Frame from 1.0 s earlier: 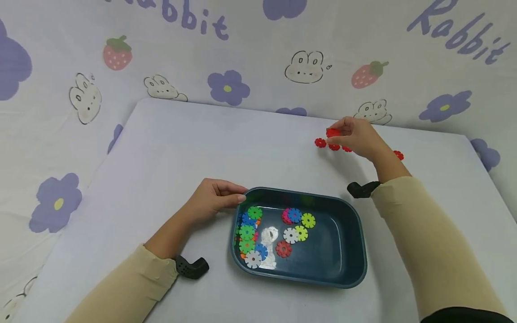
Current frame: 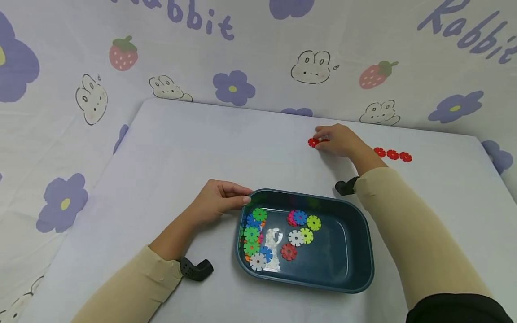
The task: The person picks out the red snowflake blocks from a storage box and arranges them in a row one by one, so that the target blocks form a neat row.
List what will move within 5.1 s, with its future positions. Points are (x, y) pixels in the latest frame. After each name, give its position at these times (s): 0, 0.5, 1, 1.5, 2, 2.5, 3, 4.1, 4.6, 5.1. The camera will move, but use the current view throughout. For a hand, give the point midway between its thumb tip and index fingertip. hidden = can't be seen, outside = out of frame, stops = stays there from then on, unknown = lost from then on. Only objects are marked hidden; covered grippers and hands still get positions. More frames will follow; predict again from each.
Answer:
red snowflake block: hidden hidden hidden hidden (298, 221) (298, 225) (291, 234) (288, 219) (299, 201) (359, 151)
white snowflake block: (296, 238) (296, 238) (296, 238) (296, 238) (296, 238) (293, 245) stops
right hand: (314, 144) (322, 130) (313, 131) (290, 215) (299, 220) (297, 226) (291, 233) (286, 214) (296, 200) (351, 156)

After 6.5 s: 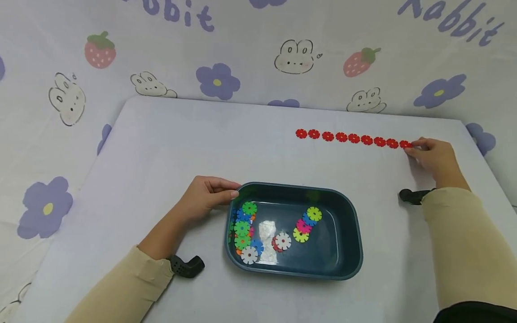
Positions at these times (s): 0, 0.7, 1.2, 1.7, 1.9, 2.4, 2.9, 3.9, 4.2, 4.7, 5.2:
red snowflake block: (276, 245) (276, 245) (276, 245) (276, 245) (276, 245) (276, 245) (276, 245) (265, 231) (261, 226) (263, 172) (310, 108)
green snowflake block: (242, 228) (242, 228) (242, 228) (242, 228) (242, 228) (242, 228) (274, 224) hidden hidden (276, 220) (276, 220)
right hand: (399, 148) (399, 149) (402, 150) (388, 151) (350, 144) (262, 227) (273, 227) (268, 224) (265, 221) (263, 174) (303, 114)

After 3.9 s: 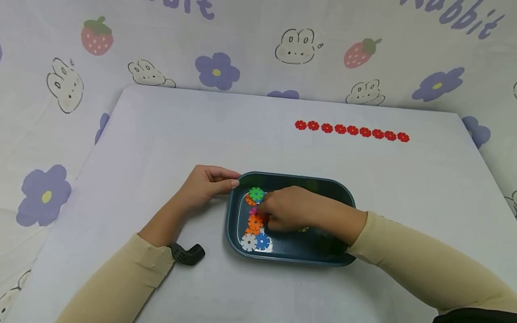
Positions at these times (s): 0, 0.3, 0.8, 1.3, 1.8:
red snowflake block: (265, 221) (261, 217) (264, 163) (310, 100) (292, 122)
right hand: (268, 215) (265, 212) (263, 164) (303, 106) (289, 123)

